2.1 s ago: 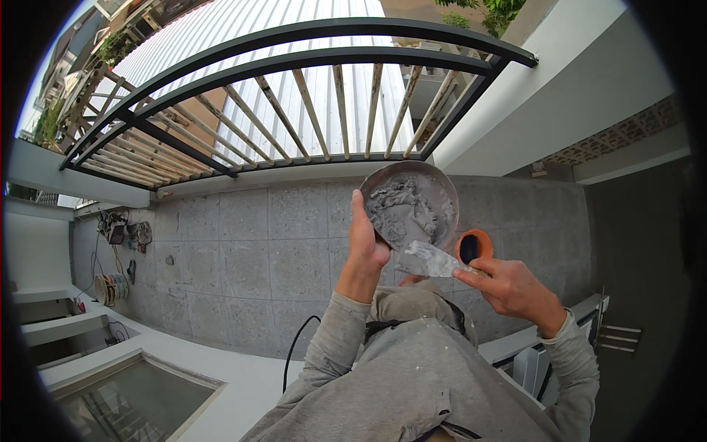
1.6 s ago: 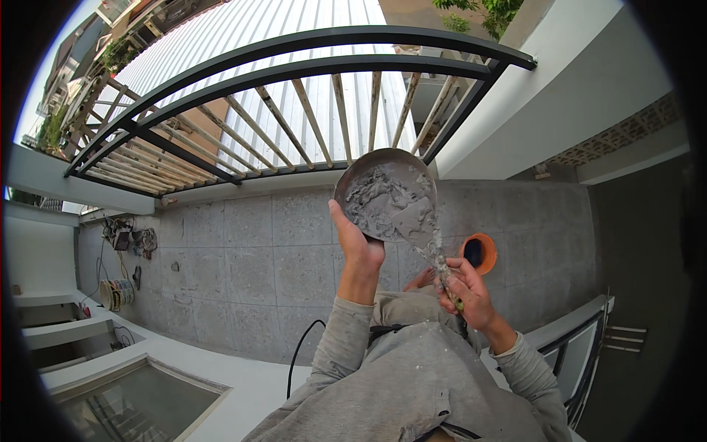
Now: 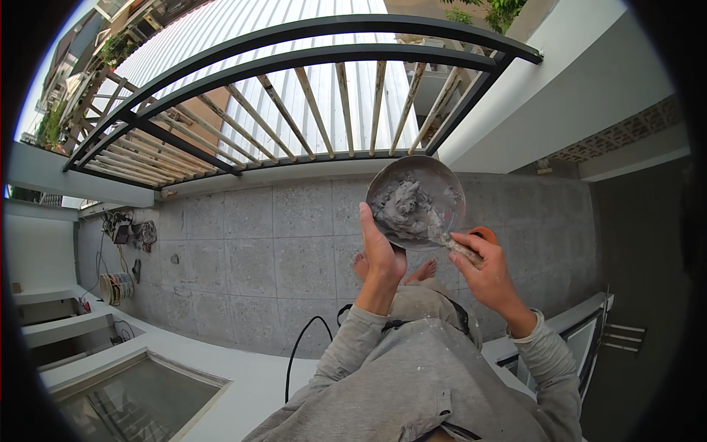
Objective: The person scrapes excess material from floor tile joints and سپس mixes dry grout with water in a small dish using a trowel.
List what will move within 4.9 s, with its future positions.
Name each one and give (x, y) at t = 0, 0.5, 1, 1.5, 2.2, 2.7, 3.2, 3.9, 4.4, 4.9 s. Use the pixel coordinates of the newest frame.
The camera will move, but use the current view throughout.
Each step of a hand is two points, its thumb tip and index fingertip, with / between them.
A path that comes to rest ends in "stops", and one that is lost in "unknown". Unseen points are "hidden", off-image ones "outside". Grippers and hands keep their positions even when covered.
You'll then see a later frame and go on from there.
round metal dish of grout: (415, 202) (410, 201) (404, 199) (411, 213) (428, 242) (425, 230) (409, 204) (386, 191) (393, 205) (402, 212)
small pointed trowel: (447, 240) (435, 241) (478, 221) (457, 213) (459, 211) (425, 224) (431, 232) (464, 239) (447, 227) (424, 249)
left hand: (361, 202)/(384, 188) (357, 191)/(385, 179) (350, 191)/(377, 178) (355, 206)/(381, 194) (382, 209)/(409, 210) (378, 207)/(403, 205) (357, 195)/(383, 186) (333, 186)/(356, 175) (340, 178)/(366, 176) (353, 204)/(371, 196)
right hand: (456, 252)/(453, 234) (475, 264)/(456, 249) (503, 255)/(494, 241) (488, 220)/(478, 219) (483, 201)/(476, 200) (461, 246)/(455, 224) (469, 260)/(450, 239) (505, 267)/(489, 246) (479, 225)/(471, 226) (442, 253)/(430, 250)

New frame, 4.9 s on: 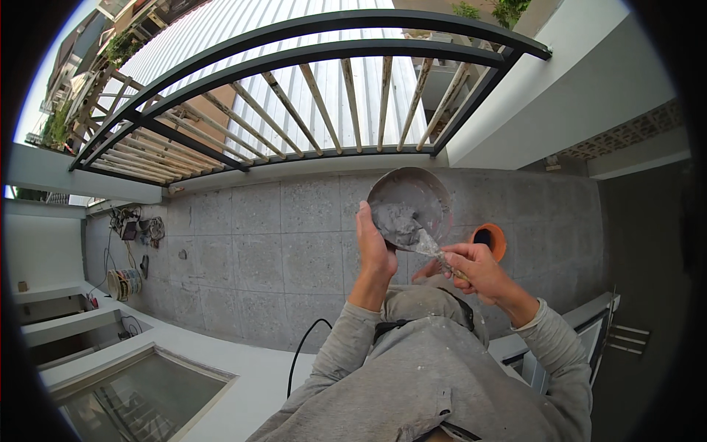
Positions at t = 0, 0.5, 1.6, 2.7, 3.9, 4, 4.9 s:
round metal dish of grout: (410, 210) (427, 208) (406, 194) (379, 199) (181, 252) (174, 255) (132, 271)
small pointed trowel: (431, 249) (439, 214) (458, 263) (390, 228) (186, 245) (165, 236) (110, 274)
left hand: (360, 202)/(379, 194) (374, 200)/(397, 191) (356, 182)/(379, 174) (323, 197)/(351, 183) (166, 279)/(172, 260) (160, 283)/(166, 265) (129, 290)/(133, 279)
right hand: (449, 253)/(437, 250) (463, 254)/(465, 223) (497, 280)/(481, 265) (438, 247)/(419, 230) (198, 215)/(185, 232) (175, 216)/(165, 224) (105, 265)/(108, 265)

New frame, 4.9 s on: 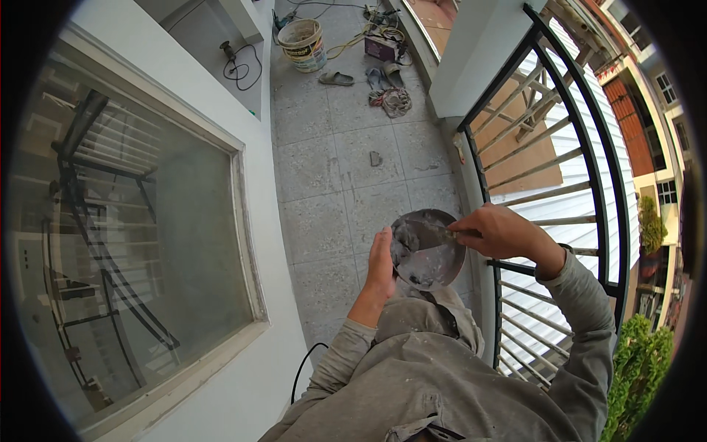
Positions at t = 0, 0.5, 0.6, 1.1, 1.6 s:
round metal dish of grout: (428, 250) (390, 143) (381, 130) (357, 90) (332, 90)
small pointed trowel: (437, 233) (391, 142) (390, 132) (412, 79) (411, 93)
left hand: (385, 226)/(401, 223) (344, 135)/(367, 136) (338, 120)/(360, 122) (320, 86)/(336, 89) (301, 82)/(313, 87)
right hand: (466, 237)/(457, 229) (439, 159)/(416, 142) (438, 140)/(413, 128) (450, 84)/(428, 73) (439, 109)/(424, 92)

